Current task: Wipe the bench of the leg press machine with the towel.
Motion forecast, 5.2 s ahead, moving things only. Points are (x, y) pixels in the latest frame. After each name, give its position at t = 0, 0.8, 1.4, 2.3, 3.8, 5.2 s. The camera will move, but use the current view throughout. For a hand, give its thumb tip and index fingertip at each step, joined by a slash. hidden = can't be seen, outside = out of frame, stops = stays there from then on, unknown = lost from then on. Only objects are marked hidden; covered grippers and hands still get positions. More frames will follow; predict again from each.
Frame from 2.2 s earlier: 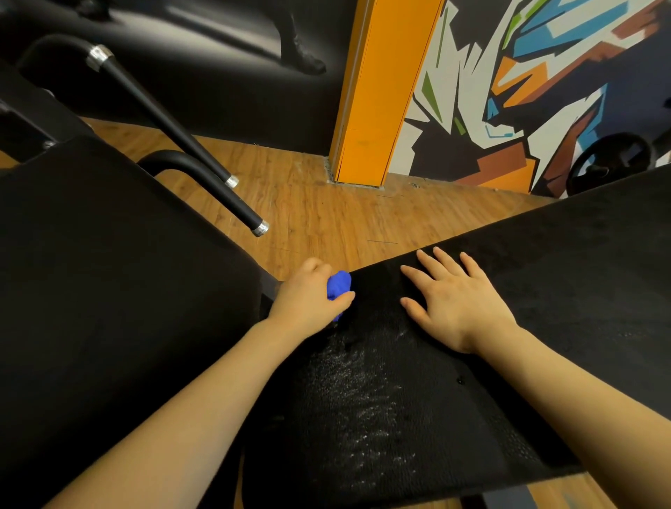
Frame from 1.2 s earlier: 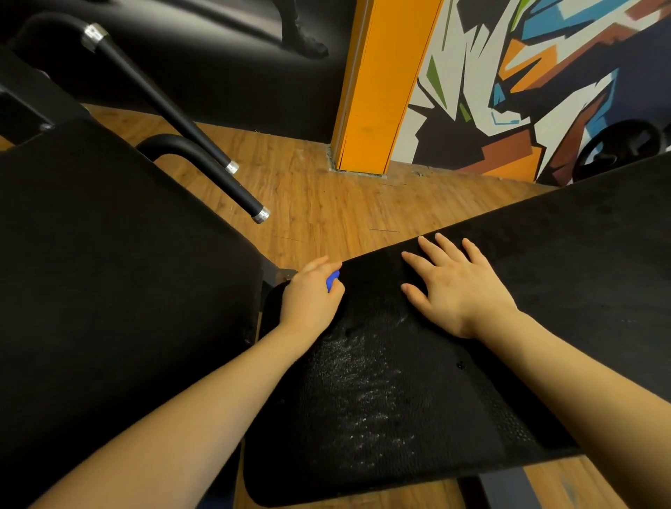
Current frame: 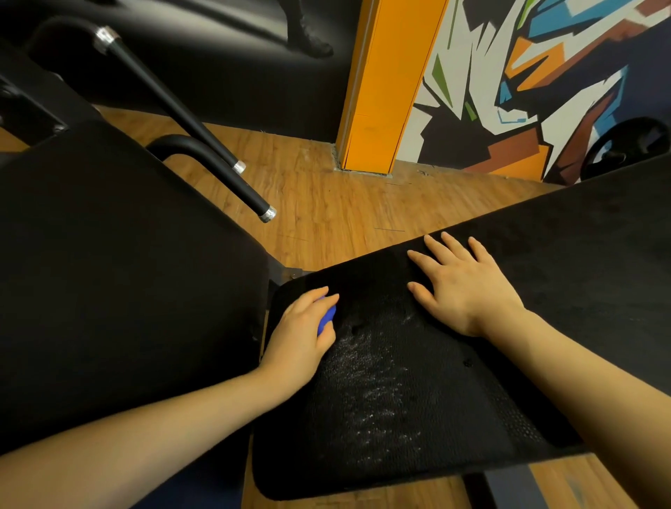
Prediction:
small blue towel: (326, 319) (313, 329) (308, 286) (307, 316) (324, 313) (348, 360)
left hand: (328, 320)/(336, 289) (320, 329)/(325, 296) (312, 288)/(309, 262) (309, 317)/(312, 291) (329, 309)/(324, 287) (358, 360)/(353, 326)
right hand: (408, 278)/(408, 242) (408, 277)/(407, 242) (408, 277)/(407, 241) (408, 278)/(408, 242) (459, 304)/(447, 268) (457, 303)/(446, 264)

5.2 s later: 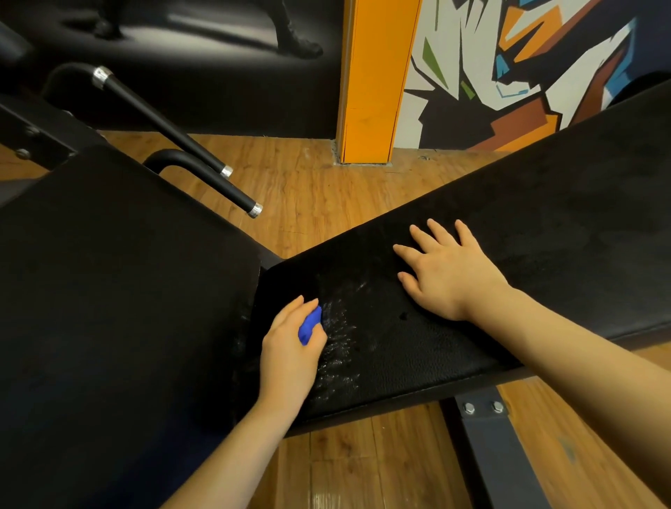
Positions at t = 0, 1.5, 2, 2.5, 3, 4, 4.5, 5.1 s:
small blue towel: (309, 325) (329, 260) (334, 312) (342, 260) (346, 304) (360, 303) (364, 270) (375, 308)
left hand: (317, 325)/(314, 296) (339, 253)/(330, 240) (350, 310)/(339, 278) (346, 256)/(339, 242) (356, 301)/(341, 270) (369, 303)/(354, 271) (375, 266)/(360, 245) (387, 305)/(378, 273)
right hand: (396, 268)/(393, 236) (396, 269)/(392, 239) (394, 271)/(391, 239) (392, 270)/(389, 240) (394, 272)/(391, 240) (399, 271)/(390, 243) (436, 257)/(421, 229) (430, 263)/(423, 230)

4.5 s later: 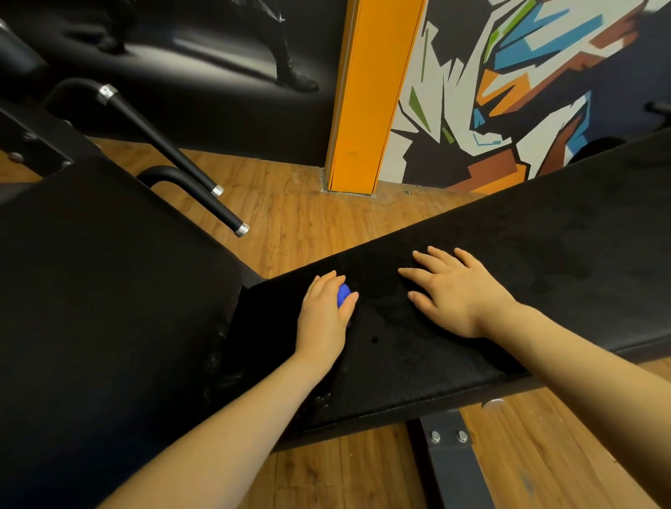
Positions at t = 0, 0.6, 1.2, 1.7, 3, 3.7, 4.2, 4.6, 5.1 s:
small blue towel: (343, 295) (350, 332) (357, 274) (362, 322) (383, 298) (400, 358) (376, 303) (379, 375) (334, 311)
left hand: (353, 293)/(340, 272) (362, 330)/(355, 299) (368, 274)/(356, 255) (377, 324)/(364, 283) (398, 299)/(381, 269) (418, 363)/(405, 313) (387, 303)/(374, 275) (393, 383)/(390, 334) (341, 307)/(333, 283)
right hand: (408, 288)/(397, 261) (402, 293)/(398, 262) (402, 293)/(396, 262) (403, 294)/(397, 262) (437, 298)/(423, 272) (431, 302)/(422, 272) (431, 303)/(422, 273) (422, 301)/(415, 275) (373, 315)/(363, 288)

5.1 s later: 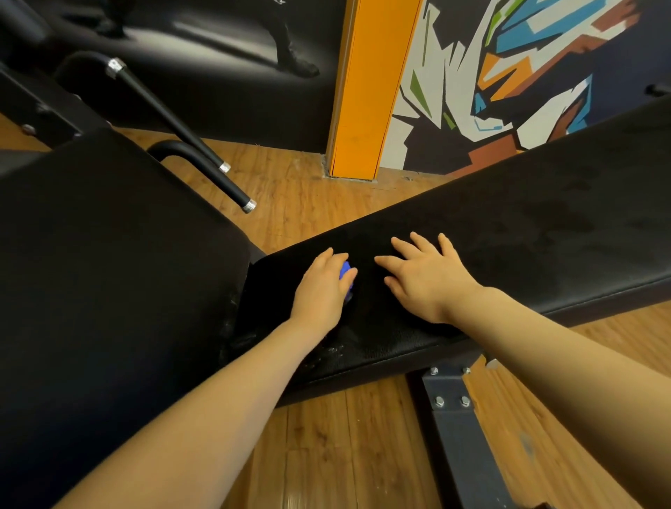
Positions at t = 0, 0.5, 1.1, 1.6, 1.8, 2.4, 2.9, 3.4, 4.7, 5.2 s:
small blue towel: (345, 273) (343, 332) (356, 300) (316, 311) (291, 314) (325, 315) (289, 323) (326, 324) (266, 331) (272, 303)
left hand: (352, 268)/(343, 248) (355, 332)/(354, 294) (368, 300)/(362, 278) (327, 322)/(326, 295) (301, 327)/(300, 303) (338, 326)/(338, 296) (301, 332)/(300, 304) (334, 346)/(335, 317) (273, 342)/(277, 320) (276, 300)/(278, 283)
right hand: (384, 273)/(373, 250) (368, 269)/(357, 248) (368, 268)/(358, 248) (370, 270)/(359, 250) (370, 269)/(359, 250) (370, 269)/(359, 250) (370, 269)/(360, 250) (371, 270)/(360, 251) (331, 301)/(331, 279) (322, 307)/(319, 279)

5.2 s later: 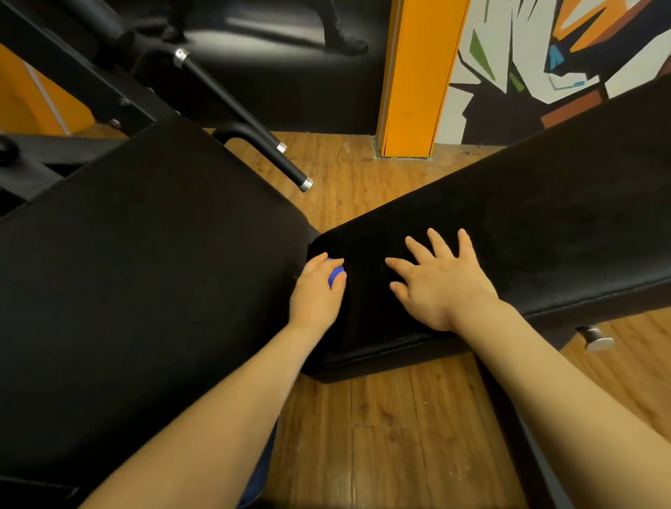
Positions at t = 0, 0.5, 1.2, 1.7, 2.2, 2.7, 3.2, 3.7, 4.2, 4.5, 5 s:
small blue towel: (335, 276) (341, 322) (334, 311) (330, 287) (333, 306) (326, 315) (321, 298) (320, 322) (347, 278) (336, 287) (338, 289)
left hand: (340, 272)/(340, 256) (351, 325)/(348, 291) (337, 310)/(335, 283) (332, 288)/(329, 263) (335, 305)/(335, 281) (321, 318)/(322, 283) (324, 300)/(316, 274) (324, 317)/(317, 283) (360, 279)/(341, 246) (352, 293)/(325, 252) (337, 299)/(322, 252)
right hand: (391, 276)/(385, 249) (374, 283)/(372, 254) (371, 284)/(371, 255) (372, 283)/(372, 254) (371, 282)/(371, 253) (372, 282)/(372, 253) (373, 281)/(371, 253) (373, 281)/(373, 253) (371, 282)/(371, 253) (369, 281)/(369, 252) (367, 284)/(346, 245)

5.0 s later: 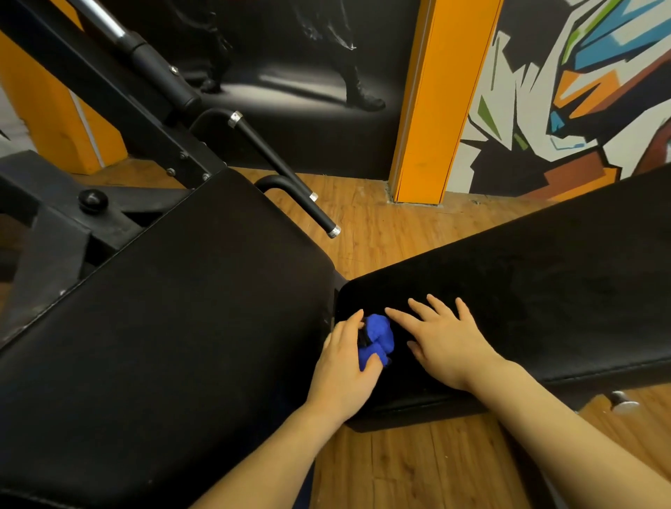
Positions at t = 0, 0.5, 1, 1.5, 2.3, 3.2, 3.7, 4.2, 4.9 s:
small blue towel: (376, 340) (368, 342) (366, 344) (555, 258) outside outside outside outside outside
left hand: (376, 349)/(361, 304) (334, 344)/(321, 310) (333, 348)/(326, 315) (444, 290)/(436, 261) outside outside outside outside outside
right hand: (404, 337)/(385, 298) (359, 343)/(370, 336) (364, 342)/(350, 311) (568, 254)/(544, 221) outside outside outside outside outside

